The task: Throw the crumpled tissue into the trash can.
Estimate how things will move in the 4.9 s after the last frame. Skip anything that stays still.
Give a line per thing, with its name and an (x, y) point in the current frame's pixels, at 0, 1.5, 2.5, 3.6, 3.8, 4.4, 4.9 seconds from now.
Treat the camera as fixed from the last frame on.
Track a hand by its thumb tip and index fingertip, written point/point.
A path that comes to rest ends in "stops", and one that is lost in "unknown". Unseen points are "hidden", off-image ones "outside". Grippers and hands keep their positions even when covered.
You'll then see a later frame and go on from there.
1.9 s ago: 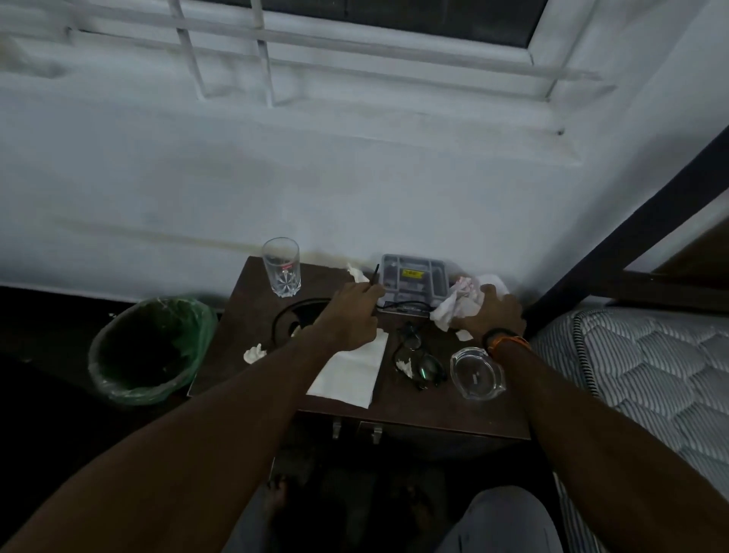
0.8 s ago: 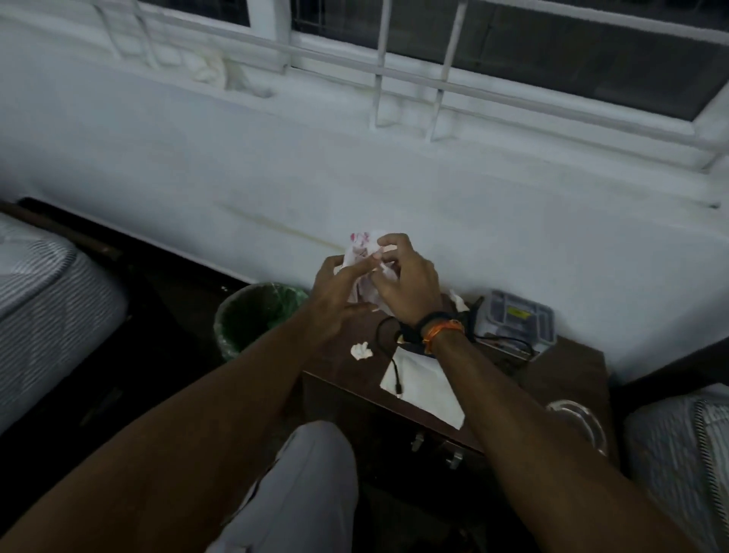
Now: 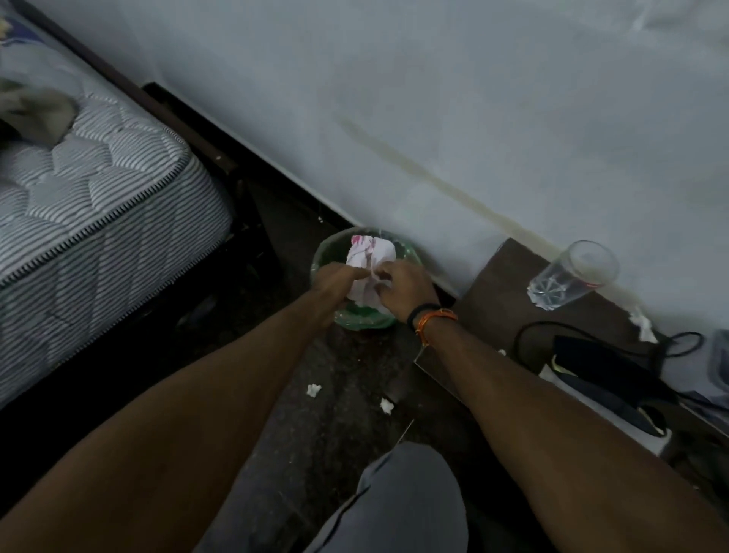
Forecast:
large crumpled tissue with pink marks: (370, 262) (361, 301) stops
small white tissue scrap: hidden (514, 371) (662, 392) hidden hidden (652, 348) (419, 304)
small twisted tissue scrap: (644, 327) (644, 327) (644, 327) (647, 334) (645, 336) (639, 344) (414, 304)
small white tissue scrap: hidden hidden (690, 498) outside outside (688, 395) (462, 309)
left hand: (368, 274)/(359, 273) (500, 378)/(488, 370) (651, 388)/(673, 372) (664, 350)/(646, 337) (641, 342)/(638, 333) (657, 356)/(662, 349) (411, 299)/(418, 294)
right hand: (381, 286)/(378, 282) outside/(715, 452) (708, 510)/(691, 494) outside outside (681, 395)/(679, 380) (466, 306)/(456, 303)

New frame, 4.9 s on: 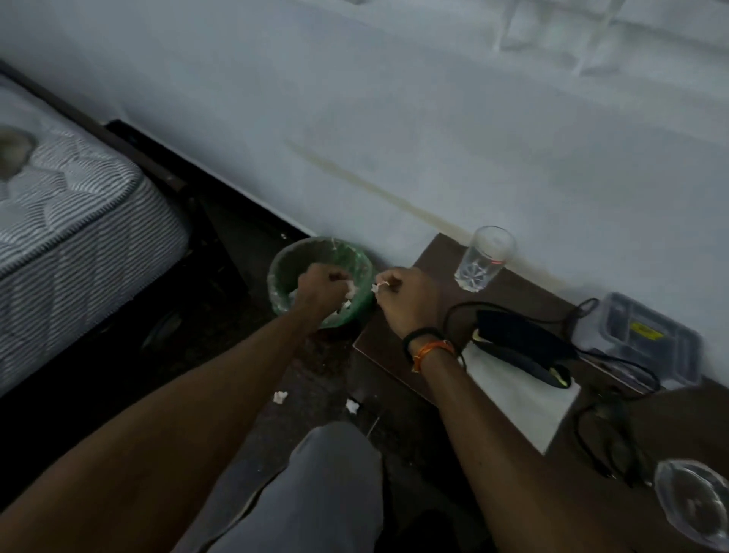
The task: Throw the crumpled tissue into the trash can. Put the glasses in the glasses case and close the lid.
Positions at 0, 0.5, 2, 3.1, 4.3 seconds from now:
small white tissue scrap: (349, 290) (300, 281) hidden hidden hidden
small twisted tissue scrap: (349, 292) (300, 283) hidden hidden hidden
left hand: (343, 286)/(350, 281) (293, 283)/(295, 278) (294, 405)/(289, 396) (294, 298)/(297, 290) (465, 327)/(471, 338)
right hand: (384, 284)/(376, 283) (322, 274)/(324, 283) (342, 410)/(340, 406) (315, 284)/(316, 289) (553, 345)/(532, 335)

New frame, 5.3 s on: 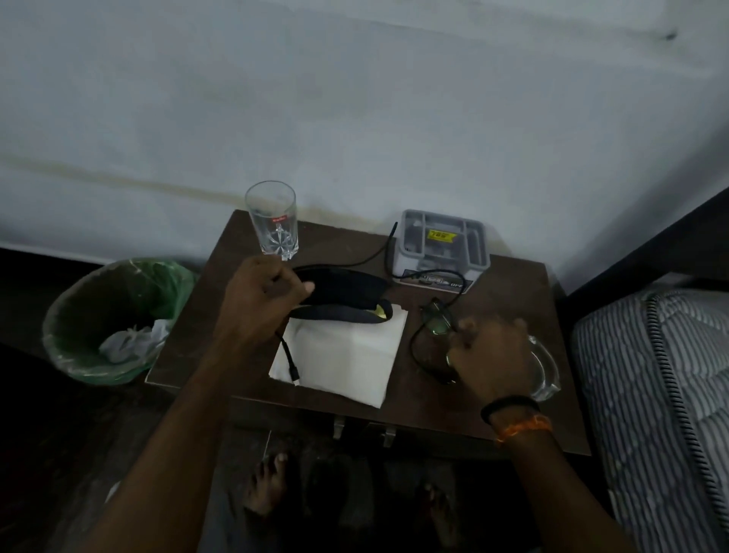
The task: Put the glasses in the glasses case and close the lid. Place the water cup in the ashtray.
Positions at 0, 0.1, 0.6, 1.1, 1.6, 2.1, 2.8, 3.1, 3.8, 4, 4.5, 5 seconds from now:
black-framed eyeglasses: (436, 336) (435, 335) (434, 334) (381, 297) (323, 307) (313, 315) hidden hidden hidden hidden hidden hidden
black glasses case: (342, 295) (342, 295) (342, 296) (338, 307) (328, 303) (324, 307) (335, 319) (336, 321) (337, 312) (301, 283) (221, 284) (225, 291)
left hand: (311, 283)/(298, 295) (313, 291)/(307, 282) (311, 302)/(309, 276) (312, 328)/(308, 278) (312, 334)/(302, 291) (308, 338)/(296, 301) (303, 324)/(306, 294) (302, 333)/(304, 300) (310, 336)/(312, 288) (284, 315)/(275, 267) (217, 317)/(191, 283) (258, 277)/(204, 238)
right hand: (458, 334)/(458, 341) (448, 336)/(460, 348) (450, 335)/(454, 341) (398, 302)/(399, 300) (346, 318)/(347, 316) (337, 319)/(336, 313) (355, 329)/(361, 304) (356, 333)/(360, 300) (354, 332)/(359, 273) (351, 309)/(367, 251) (346, 303)/(352, 264) (354, 307)/(359, 273)

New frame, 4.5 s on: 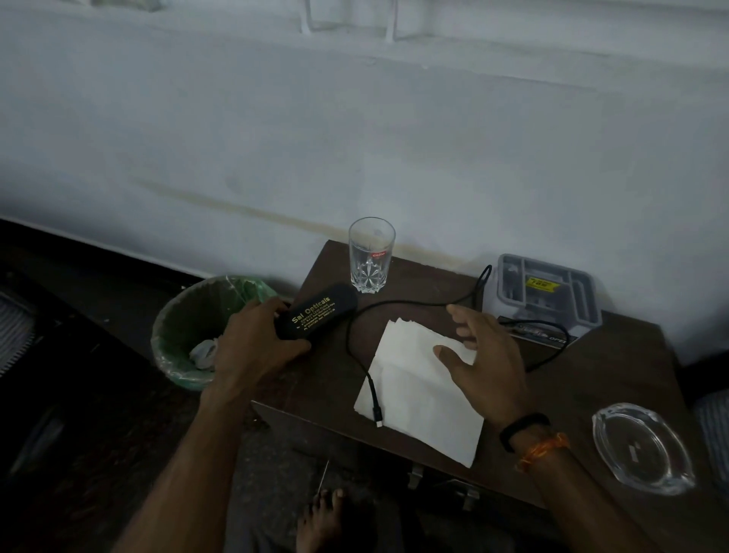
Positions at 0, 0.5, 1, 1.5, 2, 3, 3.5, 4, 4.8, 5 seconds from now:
clear drinking glass: (371, 254) (371, 254) (372, 254) (441, 279) (584, 367) (715, 427) (682, 435) (698, 440) (666, 373) (667, 371)
clear glass ashtray: (642, 448) (642, 448) (642, 448) (642, 448) (642, 448) (642, 448) (642, 448) (652, 451) (632, 389) (630, 391)
left hand: (309, 345)/(288, 309) (355, 311)/(307, 268) (395, 266)/(356, 223) (464, 290)/(429, 232) (600, 395)/(581, 319) (634, 420)/(645, 361) (669, 512)/(627, 385) (588, 457)/(584, 397) (458, 382)/(452, 354) (410, 369)/(398, 337)
right hand: (438, 347)/(448, 308) (446, 352)/(453, 317) (472, 346)/(479, 312) (481, 353)/(510, 304) (593, 434)/(611, 351) (668, 433)/(725, 394) (647, 434)/(686, 400) (627, 489)/(650, 424) (598, 409)/(641, 371) (623, 425)/(657, 401)

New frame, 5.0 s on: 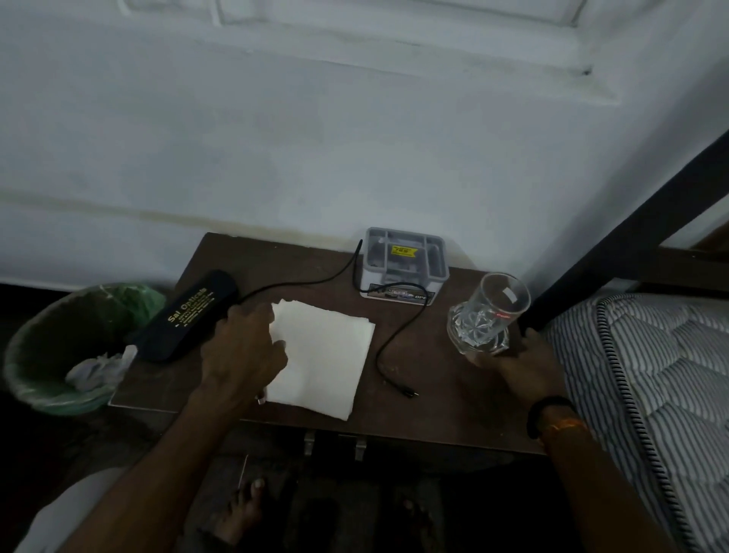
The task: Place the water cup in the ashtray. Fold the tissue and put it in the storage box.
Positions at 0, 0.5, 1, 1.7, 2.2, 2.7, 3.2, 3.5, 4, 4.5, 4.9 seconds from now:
stack of white paper napkins: (319, 358) (319, 358) (307, 359) (308, 358) (337, 352) (342, 345) (331, 328) (325, 322) (337, 313) (334, 328) (330, 329)
black USB cable: (346, 267) (338, 267) (317, 267) stops
left hand: (285, 344)/(273, 316) (253, 353)/(240, 349) (270, 333)/(265, 331) (278, 336)/(282, 320) (261, 336)/(269, 321) (274, 330)/(278, 322) (315, 300)/(320, 294) (310, 314)/(313, 297) (314, 321)/(311, 313) (318, 337)/(316, 310) (314, 333)/(317, 304)
right hand: (463, 356)/(492, 333) (394, 369)/(399, 376) (349, 357)/(365, 341) (331, 356)/(344, 344) (369, 345)/(365, 333) (356, 342)/(358, 330) (346, 326)/(344, 306) (342, 320)/(338, 304) (335, 319)/(344, 298) (338, 342)/(345, 310) (347, 337)/(348, 312)

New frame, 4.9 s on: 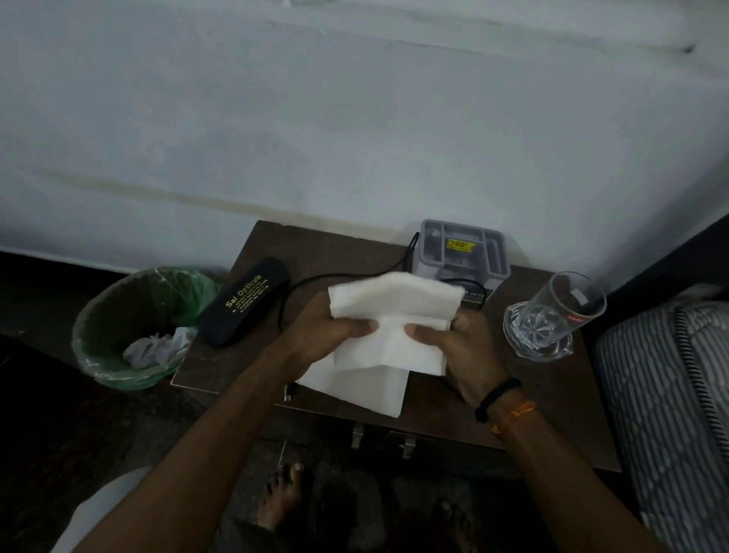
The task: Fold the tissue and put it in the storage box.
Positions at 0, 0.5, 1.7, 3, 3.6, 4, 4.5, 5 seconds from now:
stack of white paper napkins: (392, 323) (402, 306) (387, 302) (403, 287) (429, 312) (426, 319) (423, 281) (465, 196)
left hand: (376, 325)/(379, 296) (374, 315)/(385, 296) (331, 303)/(341, 284) (389, 303)/(392, 275) (428, 331)/(433, 288) (439, 363)/(433, 300) (410, 296)/(425, 260) (454, 216)/(461, 183)
right hand: (408, 331)/(410, 306) (428, 320)/(413, 302) (478, 323)/(468, 315) (403, 302)/(404, 280) (452, 274)/(471, 252) (440, 271)/(459, 242) (426, 303)/(448, 262) (462, 241)/(464, 224)

